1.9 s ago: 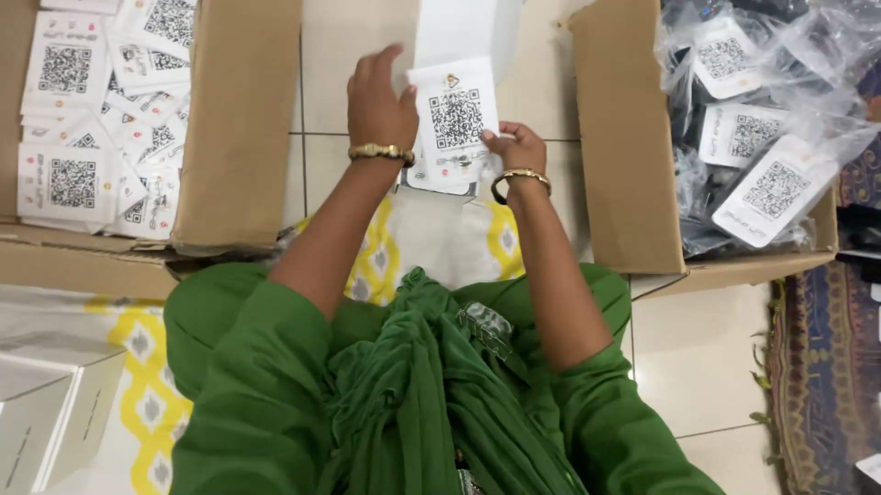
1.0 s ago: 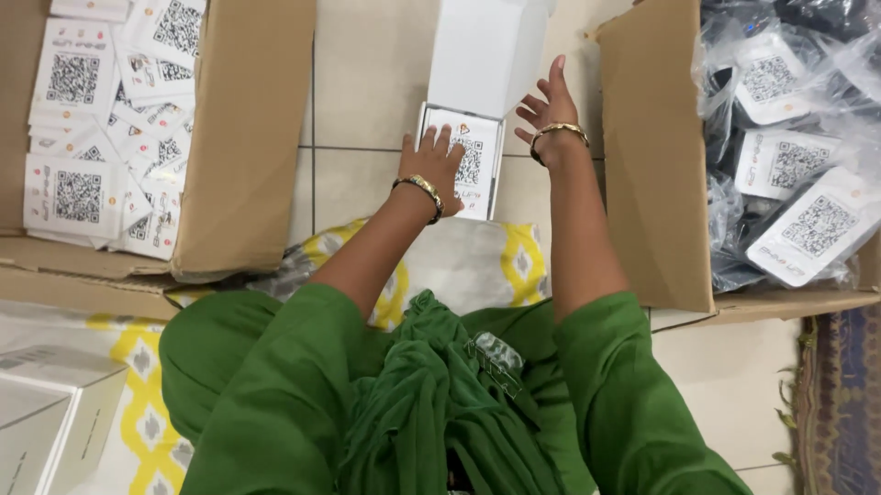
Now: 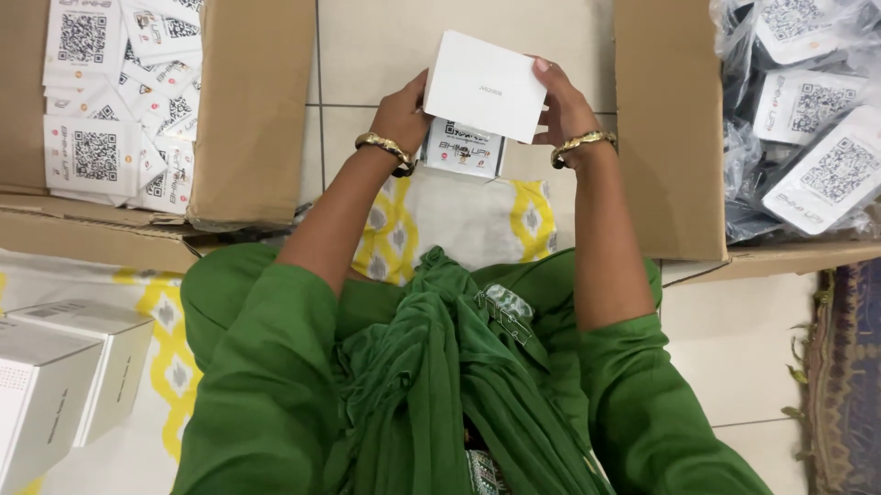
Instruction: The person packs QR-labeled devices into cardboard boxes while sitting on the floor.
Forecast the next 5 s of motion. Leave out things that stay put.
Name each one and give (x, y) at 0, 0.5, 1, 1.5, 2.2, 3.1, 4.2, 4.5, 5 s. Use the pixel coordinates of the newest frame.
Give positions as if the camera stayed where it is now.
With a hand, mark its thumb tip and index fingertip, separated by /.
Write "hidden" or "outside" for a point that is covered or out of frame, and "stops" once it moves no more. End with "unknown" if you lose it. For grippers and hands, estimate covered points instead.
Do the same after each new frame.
white JioVoiceBox carton: (468, 131) (471, 133) (463, 134) (491, 104) (492, 52) (473, 77) hidden hidden hidden
white JioVoiceBox carton: (38, 399) (38, 399) (38, 399) (38, 399) (38, 399) (38, 399) (38, 399) (38, 399) (82, 440)
left hand: (437, 103)/(436, 66) (433, 130)/(428, 124) (407, 192)/(419, 112) (456, 149)/(432, 56) (449, 16)/(441, 31) (449, 116)/(427, 92) outside (400, 134)/(399, 101) (135, 460)/(109, 474)
right hand: (544, 61)/(526, 65) (532, 99)/(524, 80) (487, 182)/(508, 120) (527, 78)/(528, 78) outside/(564, 4) (478, 160)/(453, 136) (478, 18)/outside (470, 131)/(461, 110) (264, 317)/(247, 308)

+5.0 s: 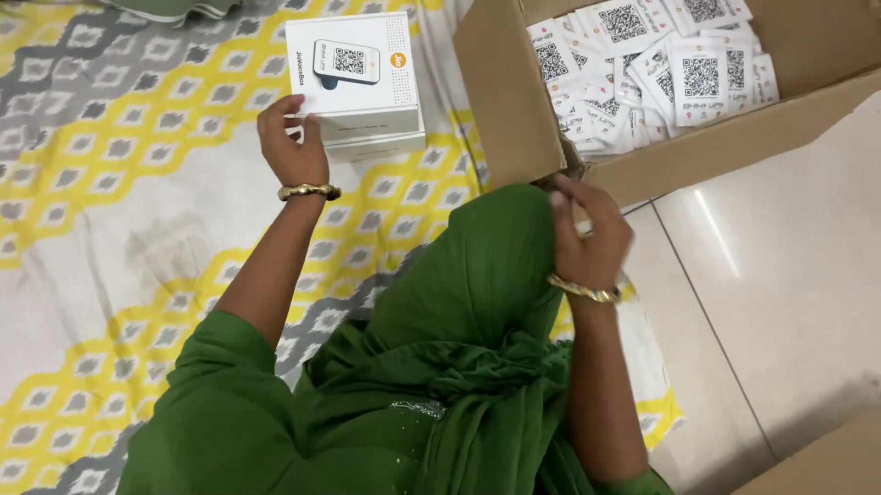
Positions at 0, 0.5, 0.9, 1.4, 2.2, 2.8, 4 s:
white JioVoiceBox carton: (351, 71) (362, 63) (451, 59) (880, 326) (731, 355) (730, 360) (743, 369)
left hand: (313, 119)/(299, 100) (320, 83)/(324, 84) (410, 126)/(387, 100) (739, 280)/(720, 252) (688, 329)/(660, 328) (662, 342)/(632, 339) (833, 336)/(826, 303)
right hand: (559, 195)/(565, 178) (417, 101)/(443, 106) (496, 94)/(543, 97) outside/(875, 338) (704, 391)/(664, 383) (682, 394)/(653, 390) (873, 390)/(845, 388)

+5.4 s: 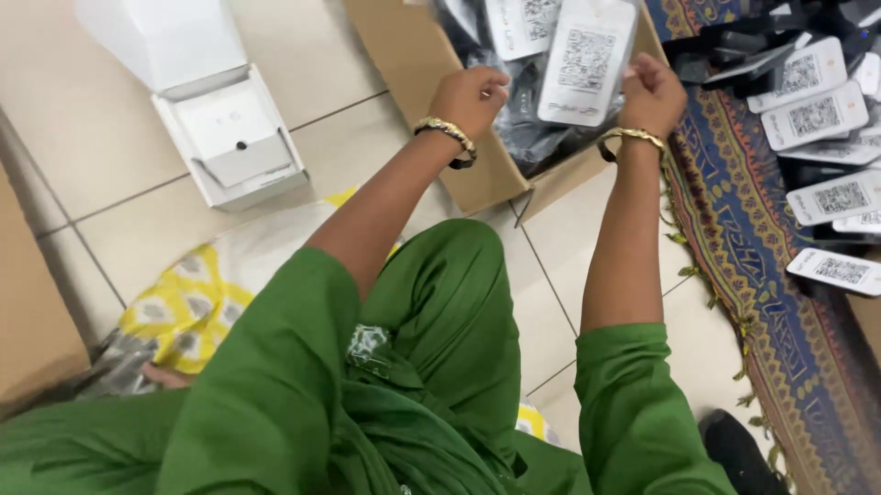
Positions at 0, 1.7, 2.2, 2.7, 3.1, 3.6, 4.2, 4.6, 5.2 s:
white JioVoiceBox carton: (231, 140) (231, 140) (231, 140) (231, 140) (231, 140) (231, 140) (231, 140) (194, 188) (187, 206)
plastic-wrapped QR device: (586, 60) (166, 185) (175, 194) (202, 155) (204, 160) (220, 169) (199, 182) (191, 185) (191, 189)
right hand: (629, 69)/(640, 55) (225, 151)/(213, 129) (226, 163)/(214, 91) (217, 120)/(220, 115) (228, 126)/(241, 100) (250, 137)/(261, 110) (250, 175)/(250, 127) (266, 229)/(249, 141) (224, 214)/(216, 136)

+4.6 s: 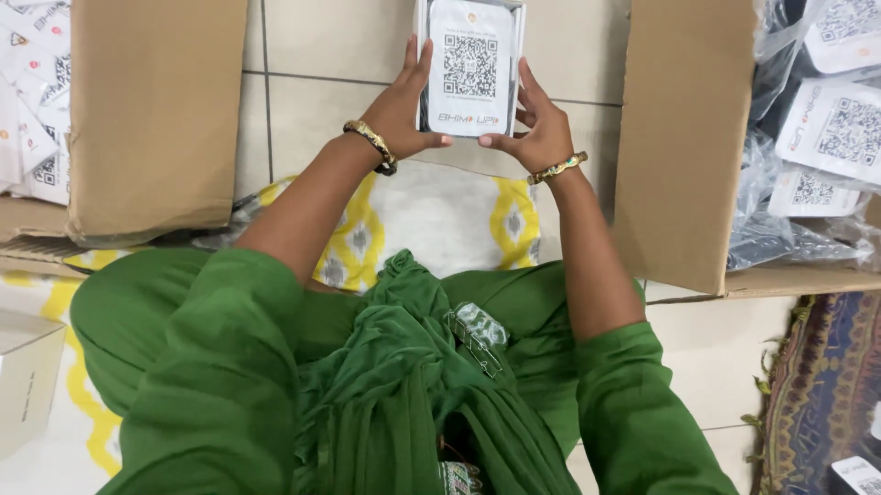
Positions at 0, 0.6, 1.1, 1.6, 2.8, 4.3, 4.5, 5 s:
white JioVoiceBox carton: (469, 71) (477, 90) (477, 90) (477, 90) (477, 90) (477, 90) (535, 151) (537, 127)
plastic-wrapped QR device: (469, 67) (466, 71) (478, 68) (442, 132) (442, 132) hidden hidden hidden
white QR code card: hidden hidden hidden hidden outside (575, 136) stops
left hand: (447, 145)/(424, 30) (464, 141)/(438, 33) (417, 132)/(404, 63) outside outside (492, 59)/outside (490, 17)/(446, 15) (519, 12)/outside
right hand: (480, 143)/(527, 58) (456, 107)/(502, 34) (456, 98)/(476, 39) (48, 76)/(46, 52) outside (582, 59)/(608, 46) (631, 25)/(591, 54) (617, 44)/(586, 66)

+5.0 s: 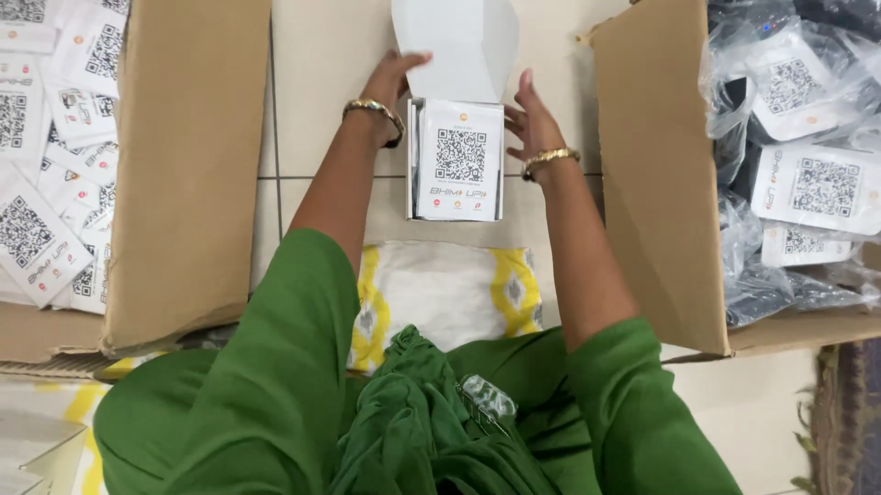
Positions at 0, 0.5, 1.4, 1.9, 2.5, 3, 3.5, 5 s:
white JioVoiceBox carton: (456, 158) (447, 137) (444, 138) (465, 141) hidden hidden hidden hidden
white JioVoiceBox carton: (25, 461) (25, 461) (25, 461) (25, 461) (25, 461) (25, 461) (76, 420) (482, 203)
left hand: (429, 55)/(399, 48) (383, 38)/(416, 32) (396, 135)/(399, 85) (430, 233)/(453, 191) outside (346, 286)/(344, 240) outside (473, 289)/(450, 291)
right hand: (525, 74)/(513, 96) (575, 66)/(513, 60) (480, 158)/(490, 117) (451, 214)/(447, 189) outside (380, 224)/(370, 203) outside/(45, 488) (528, 249)/(514, 256)

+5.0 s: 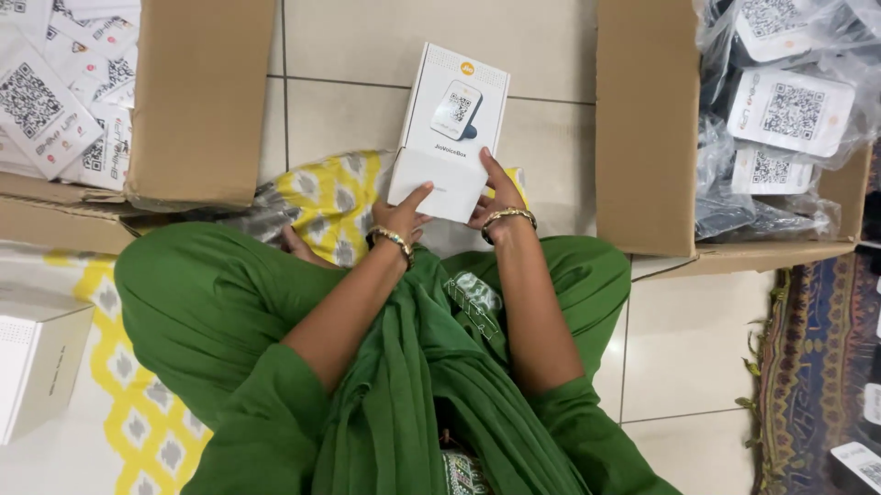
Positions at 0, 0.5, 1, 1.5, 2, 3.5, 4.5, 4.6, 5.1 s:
white JioVoiceBox carton: (452, 127) (446, 98) (447, 74) (444, 92) (425, 93) stops
plastic-wrapped QR device: (790, 111) (790, 111) (790, 111) (790, 111) (790, 111) (856, 250) (474, 190) (475, 129) (460, 105)
left hand: (432, 189)/(414, 199) (428, 171)/(426, 131) (433, 167)/(436, 130) (427, 125)/(433, 87) (397, 113)/(381, 31) outside (439, 167)/(437, 180) (440, 125)/(431, 108) (425, 88)/(413, 79)
right hand: (484, 155)/(477, 175) (525, 167)/(520, 159) (536, 101)/(550, 98) unknown

